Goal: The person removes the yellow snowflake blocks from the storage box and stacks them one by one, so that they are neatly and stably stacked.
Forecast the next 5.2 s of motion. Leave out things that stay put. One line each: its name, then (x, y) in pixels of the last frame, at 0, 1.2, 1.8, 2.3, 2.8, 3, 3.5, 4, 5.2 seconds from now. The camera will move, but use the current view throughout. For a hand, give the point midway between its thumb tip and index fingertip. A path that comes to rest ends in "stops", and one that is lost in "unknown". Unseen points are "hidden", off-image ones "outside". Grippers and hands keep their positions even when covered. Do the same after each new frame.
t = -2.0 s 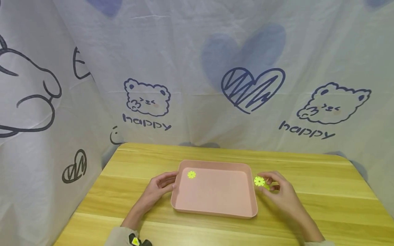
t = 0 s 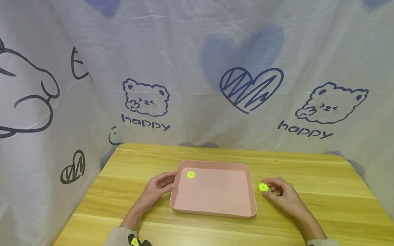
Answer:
right hand: (258, 183) (258, 183) (260, 178) (246, 178) (222, 176) (214, 175) (198, 173) (192, 172) (194, 176)

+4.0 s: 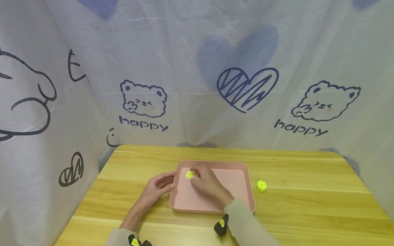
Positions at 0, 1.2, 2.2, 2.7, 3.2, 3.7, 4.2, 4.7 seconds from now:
yellow snowflake block: (190, 174) (193, 181) (214, 178) (221, 178) (234, 178) (246, 179) (256, 178) (262, 179)
right hand: (191, 172) (192, 176) (210, 176) (219, 176) (230, 176) (241, 176) (250, 175) (256, 175)

